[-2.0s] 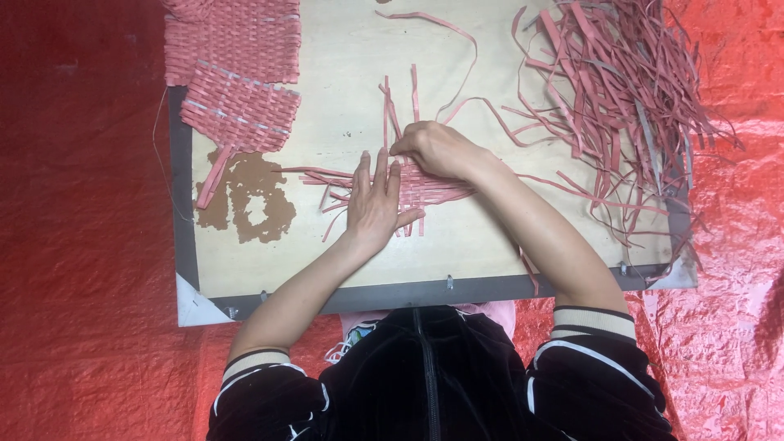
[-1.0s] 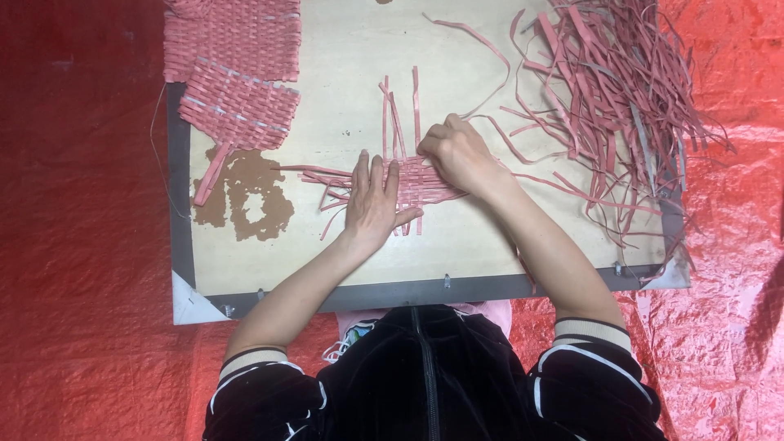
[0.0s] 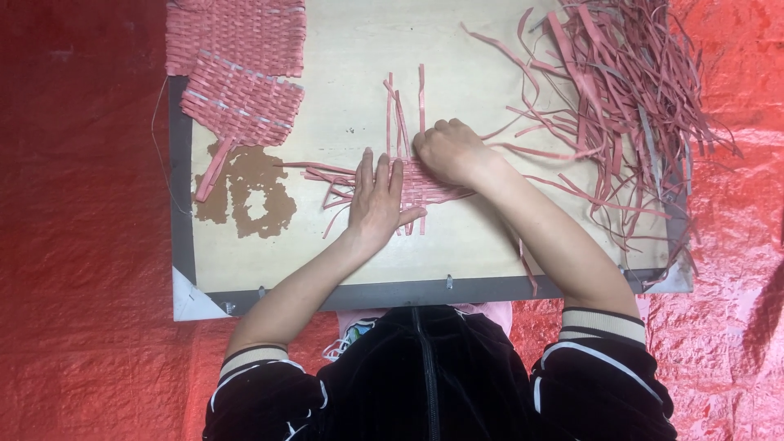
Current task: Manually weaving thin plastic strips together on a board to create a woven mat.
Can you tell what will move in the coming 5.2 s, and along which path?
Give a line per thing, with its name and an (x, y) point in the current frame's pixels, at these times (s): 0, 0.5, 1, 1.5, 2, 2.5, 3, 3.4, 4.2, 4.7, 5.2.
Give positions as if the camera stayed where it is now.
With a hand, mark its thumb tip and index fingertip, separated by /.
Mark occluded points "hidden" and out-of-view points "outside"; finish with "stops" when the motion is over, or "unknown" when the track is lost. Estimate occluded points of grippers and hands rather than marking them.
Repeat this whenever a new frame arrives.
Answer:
long thin pink strip: (519, 116) (505, 111) (497, 159) (500, 131) stops
left hand: (424, 215)/(398, 163) (425, 214)/(398, 164) (425, 214)/(398, 163) (426, 214)/(395, 163) (424, 215)/(395, 163) (428, 217)/(410, 160) stops
right hand: (435, 151)/(432, 150) (431, 161)/(429, 158) (431, 159)/(422, 154) (426, 162)/(416, 160) (430, 184)/(427, 177) (424, 183)/(428, 178) (434, 188)/(425, 182) (435, 192)/(427, 179) (428, 190)/(421, 179) (432, 199)/(428, 190) (424, 203)/(420, 194)

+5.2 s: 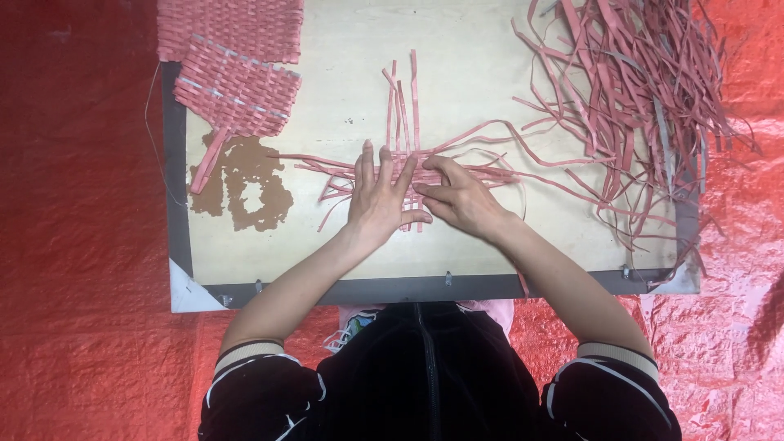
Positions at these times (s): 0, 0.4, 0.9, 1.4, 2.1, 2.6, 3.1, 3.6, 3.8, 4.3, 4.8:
left hand: (433, 221)/(415, 155) (431, 220)/(414, 157) (410, 220)/(396, 158) (387, 216)/(383, 175) (389, 205)/(381, 177) (390, 205)/(380, 177) (389, 202)/(383, 178) (392, 205)/(382, 170) (392, 206)/(387, 169) (389, 207)/(391, 162) (422, 198)/(409, 154)

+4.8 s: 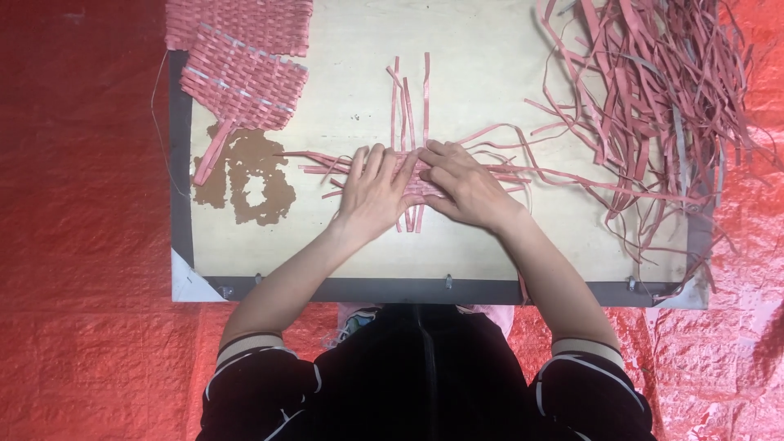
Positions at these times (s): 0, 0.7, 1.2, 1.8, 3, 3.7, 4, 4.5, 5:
long thin pink strip: hidden hidden hidden hidden hidden (585, 125) (598, 114) (599, 116) (763, 71)
right hand: (420, 198)/(422, 177) (421, 197)/(423, 177) (427, 215)/(420, 164) (431, 186)/(432, 157) (602, 88)/(604, 105) (587, 126)/(589, 138) (583, 151)/(589, 147) (602, 129)/(604, 127) (754, 35)/(768, 59)

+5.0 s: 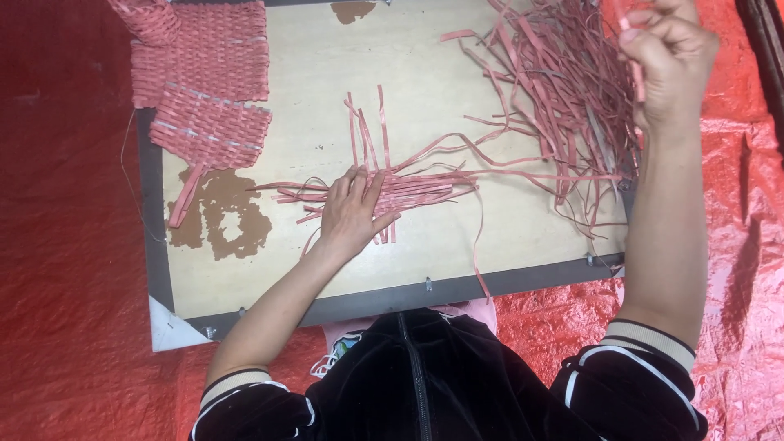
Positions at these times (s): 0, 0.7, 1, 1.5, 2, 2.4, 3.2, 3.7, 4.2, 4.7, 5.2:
long thin pink strip: (633, 61) (430, 174) (429, 177) (471, 119) (478, 138) (472, 143) (470, 153) stops
left hand: (398, 213)/(381, 171) (398, 213)/(381, 174) (398, 212)/(380, 174) (399, 214)/(377, 171) (397, 216)/(376, 173) (398, 215)/(372, 176) (400, 215)/(368, 184) stops
right hand: (620, 37)/(633, 52) (412, 159)/(414, 158) (425, 201)/(423, 201) (422, 128)/(422, 135) (409, 148)/(400, 149) (399, 154)/(396, 155) (388, 152)/(373, 152) (377, 159)/(369, 165) (369, 171)/(367, 166) (365, 171)/(367, 168) (360, 166)/(363, 166)

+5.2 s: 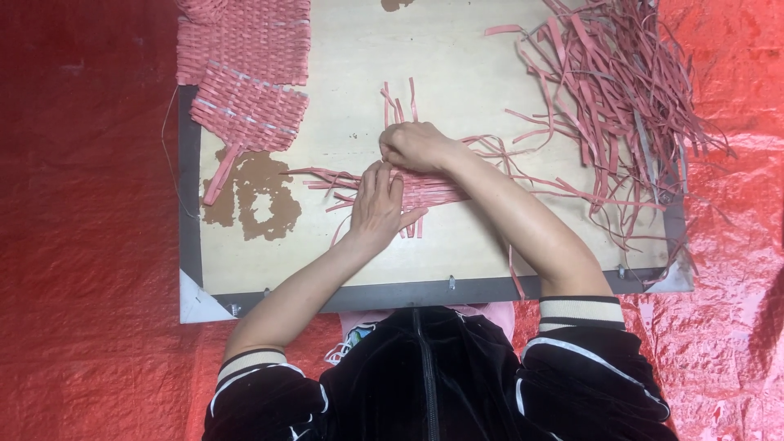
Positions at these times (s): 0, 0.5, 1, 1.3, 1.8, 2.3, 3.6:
long thin pink strip: (506, 154) (511, 156) (520, 162) (520, 164) (525, 160) stops
right hand: (390, 158)/(392, 158) (436, 151)/(435, 154) (437, 170)/(434, 171) (436, 182)/(436, 175) (456, 179)/(446, 148) (481, 244)/(481, 222) (594, 214)/(597, 192)

